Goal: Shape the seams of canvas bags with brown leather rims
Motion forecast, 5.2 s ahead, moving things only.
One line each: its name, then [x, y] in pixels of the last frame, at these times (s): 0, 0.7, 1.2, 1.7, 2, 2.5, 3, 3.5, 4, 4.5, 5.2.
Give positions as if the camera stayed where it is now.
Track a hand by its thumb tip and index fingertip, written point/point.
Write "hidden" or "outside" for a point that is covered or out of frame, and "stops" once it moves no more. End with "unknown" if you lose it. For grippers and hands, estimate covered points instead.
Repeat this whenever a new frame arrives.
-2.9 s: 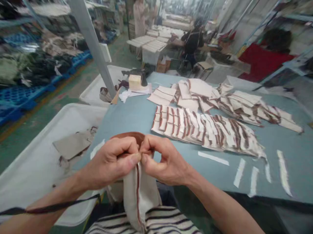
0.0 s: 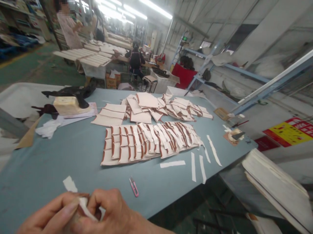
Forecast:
canvas bag with brown leather rim: [84, 211] hidden hidden [100, 177] [81, 181] outside outside outside outside outside outside
white fabric strip: [150, 129] [142, 125] [139, 126] [118, 121] [53, 151] hidden hidden hidden hidden hidden hidden
right hand: outside/[90, 216] [142, 126]/[145, 124] [140, 126]/[142, 125] [122, 125]/[126, 132] [87, 160]/[94, 166] [56, 194]/[62, 200] [40, 212]/[50, 219] [46, 228]/outside [35, 227]/[51, 219] outside outside

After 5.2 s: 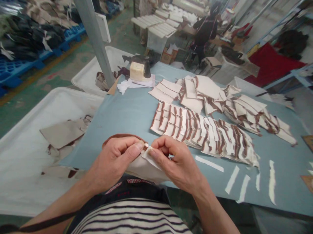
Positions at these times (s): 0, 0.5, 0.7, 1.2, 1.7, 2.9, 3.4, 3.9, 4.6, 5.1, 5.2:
canvas bag with brown leather rim: [142, 166] [141, 163] [139, 160] [136, 159] [135, 160] [136, 170] [143, 193] [137, 187] [139, 199] [136, 204] [136, 203]
white fabric strip: [149, 155] [145, 149] [143, 146] [140, 144] [140, 148] [137, 158] [139, 174] [144, 175] [152, 189] stops
left hand: [144, 143]/[140, 162] [141, 140]/[139, 156] [140, 138]/[138, 154] [137, 138]/[136, 153] [138, 150]/[136, 157] [132, 158]/[131, 166] [136, 160]/[132, 166] [137, 162]/[132, 168] [132, 161]/[144, 165] [135, 163]/[143, 164] [135, 166]/[143, 165]
right hand: [146, 150]/[150, 156] [146, 145]/[147, 150] [146, 142]/[146, 147] [143, 141]/[143, 145] [139, 147]/[141, 151] [129, 162]/[142, 158] [134, 163]/[142, 168] [150, 155]/[144, 139] [145, 168]/[150, 170] [152, 169]/[150, 170] [154, 171]/[151, 173]

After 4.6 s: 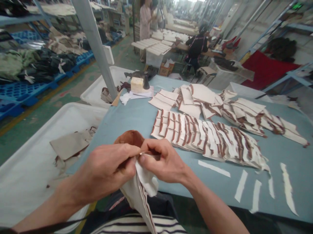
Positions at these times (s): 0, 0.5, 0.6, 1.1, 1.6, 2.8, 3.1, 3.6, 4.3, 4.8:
canvas bag with brown leather rim: [136, 185] [134, 191] [133, 190] [132, 185] [135, 183] [138, 182] [139, 189] [136, 184] [120, 162] [114, 154]
white fabric strip: [147, 177] [145, 179] [146, 179] [144, 180] [144, 181] [142, 182] [140, 180] [138, 174] [122, 150] [118, 148]
left hand: [130, 154]/[140, 158] [133, 157]/[140, 159] [133, 160]/[141, 160] [139, 153]/[127, 172] [137, 160]/[130, 170] [140, 163]/[126, 178] [141, 153]/[123, 172] [131, 150]/[123, 168] [115, 135]/[108, 152] [114, 132]/[103, 146]
right hand: [141, 160]/[146, 163] [147, 162]/[146, 164] [149, 164]/[147, 166] [150, 163]/[143, 167] [139, 157]/[156, 168] [144, 164]/[145, 174] [138, 160]/[144, 169] [138, 152]/[143, 162] [127, 155]/[124, 149] [130, 163]/[131, 167]

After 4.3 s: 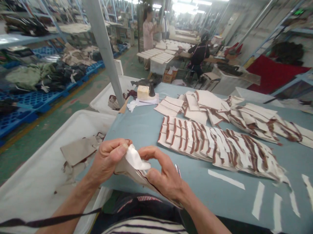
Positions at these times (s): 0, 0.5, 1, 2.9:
canvas bag with brown leather rim: [134, 172] [127, 163] [122, 155] [114, 174]
white fabric strip: [136, 159] [131, 157] [128, 151] [128, 173]
left hand: [129, 145]/[122, 161] [127, 141]/[117, 155] [111, 134]/[109, 148] [106, 158]/[100, 172]
right hand: [141, 165]/[137, 159] [143, 173]/[143, 176] [155, 169]/[150, 167] [149, 182]/[148, 185]

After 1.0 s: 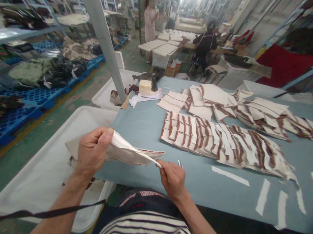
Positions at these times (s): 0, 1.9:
canvas bag with brown leather rim: [126, 153] [118, 171]
white fabric strip: [132, 148] [132, 169]
left hand: [114, 131]/[112, 145] [109, 155]/[104, 169]
right hand: [159, 167]/[154, 165] [153, 178]/[152, 180]

